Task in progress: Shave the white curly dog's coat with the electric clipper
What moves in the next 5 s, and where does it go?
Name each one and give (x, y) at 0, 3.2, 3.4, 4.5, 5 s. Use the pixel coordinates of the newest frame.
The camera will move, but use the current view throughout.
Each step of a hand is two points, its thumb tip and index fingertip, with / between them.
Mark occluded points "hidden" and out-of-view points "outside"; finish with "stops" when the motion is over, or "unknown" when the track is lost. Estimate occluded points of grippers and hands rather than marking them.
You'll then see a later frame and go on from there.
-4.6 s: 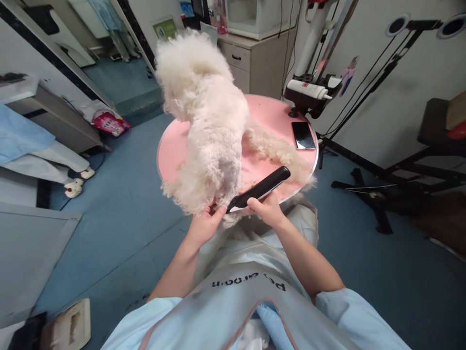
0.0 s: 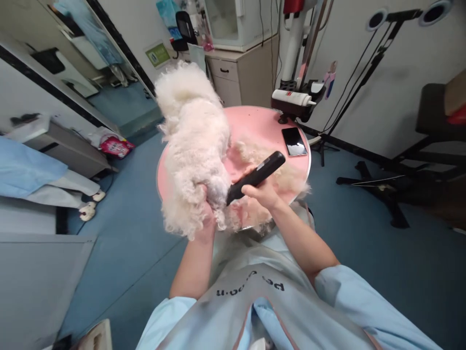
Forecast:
black electric clipper: (256, 176) (253, 185) (263, 152) (243, 149) (237, 155)
white curly dog: hidden (194, 148) (194, 144) (193, 133) (192, 135)
right hand: (239, 190)/(246, 177) (239, 197)/(241, 186) (250, 158)/(251, 151) (235, 157)/(233, 147) (232, 161)/(229, 151)

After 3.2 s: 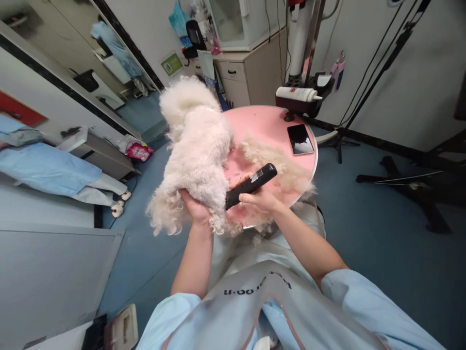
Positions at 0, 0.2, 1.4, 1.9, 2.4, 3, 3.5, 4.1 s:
black electric clipper: (251, 185) (260, 152) (242, 150) (237, 155) (236, 154) (235, 162) (233, 168) (234, 169)
white curly dog: (195, 151) (195, 147) (193, 138) (192, 139) (191, 140) (188, 142) stops
left hand: (178, 185)/(200, 167) (179, 183)/(198, 169) (160, 182)/(181, 156) unknown
right hand: (237, 196)/(240, 185) (246, 158)/(249, 151) (234, 158)/(232, 148) (232, 162)/(230, 152) (231, 159)/(229, 156) (228, 164)/(230, 166) (224, 175)/(226, 174) (227, 174)/(230, 174)

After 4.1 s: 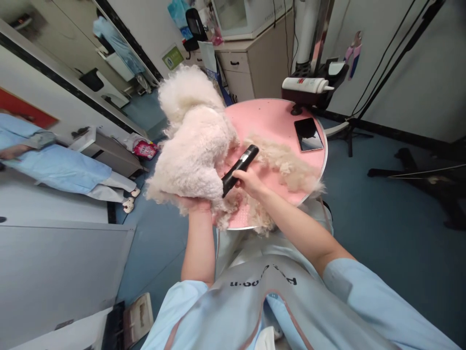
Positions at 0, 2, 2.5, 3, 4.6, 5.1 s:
black electric clipper: (240, 169) (261, 205) (267, 181) (235, 171) (225, 185) (227, 189)
white curly dog: (191, 145) hidden hidden (193, 145) (196, 138) (198, 138)
right hand: (232, 174)/(235, 174) (236, 220)/(239, 212) (255, 185)/(261, 177) (227, 182)/(227, 173) (221, 197)/(224, 192) (222, 196)/(224, 192)

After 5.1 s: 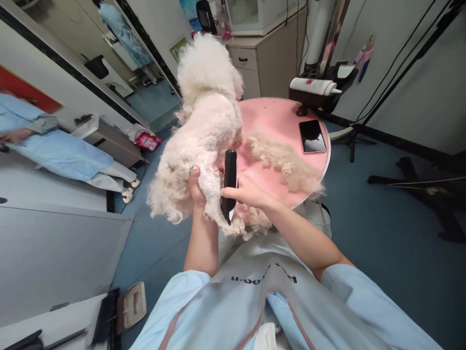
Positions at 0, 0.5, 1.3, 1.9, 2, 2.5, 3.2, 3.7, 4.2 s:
black electric clipper: (229, 184) (247, 172) (228, 190) (236, 195) (237, 207) (285, 176) (249, 130) (265, 131) (255, 138)
white curly dog: (204, 131) (203, 130) (203, 129) (199, 130) (199, 132) (194, 138) (193, 133) (199, 136) (203, 136)
right hand: (223, 191)/(226, 187) (237, 180)/(241, 180) (223, 195)/(224, 193) (230, 202)/(232, 200) (229, 215)/(231, 211) (285, 166)/(279, 175) (240, 128)/(243, 132) (253, 127)/(253, 131) (244, 135)/(245, 138)

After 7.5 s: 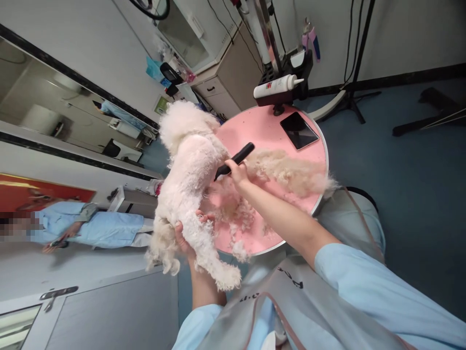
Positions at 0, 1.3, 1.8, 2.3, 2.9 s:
black electric clipper: (234, 161) (274, 153) (280, 212) (299, 230) (270, 186)
white curly dog: (188, 183) (194, 186) (198, 180) stops
pile of shaved fur: (293, 172) (293, 172) (285, 204) (279, 229) (197, 293)
left hand: (178, 223)/(192, 214) (200, 219)/(212, 207) unknown
right hand: (221, 164)/(225, 167) (261, 157)/(269, 158) (270, 211)/(268, 208) (291, 222)/(290, 226) (261, 183)/(265, 184)

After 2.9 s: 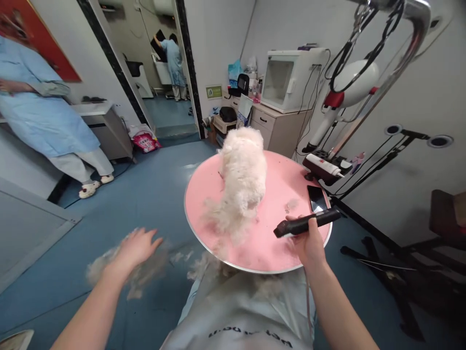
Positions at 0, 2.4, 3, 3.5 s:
black electric clipper: (307, 223) (297, 238) (306, 187) (321, 179)
white curly dog: (241, 175) (255, 197) (273, 171) (279, 175)
left hand: (167, 237)/(161, 231) (260, 208)/(247, 209) (296, 140)/(271, 156) (326, 137)/(292, 159)
right hand: (306, 217)/(298, 219) (301, 235)/(290, 234) (279, 189)/(285, 188) (286, 187)/(295, 189)

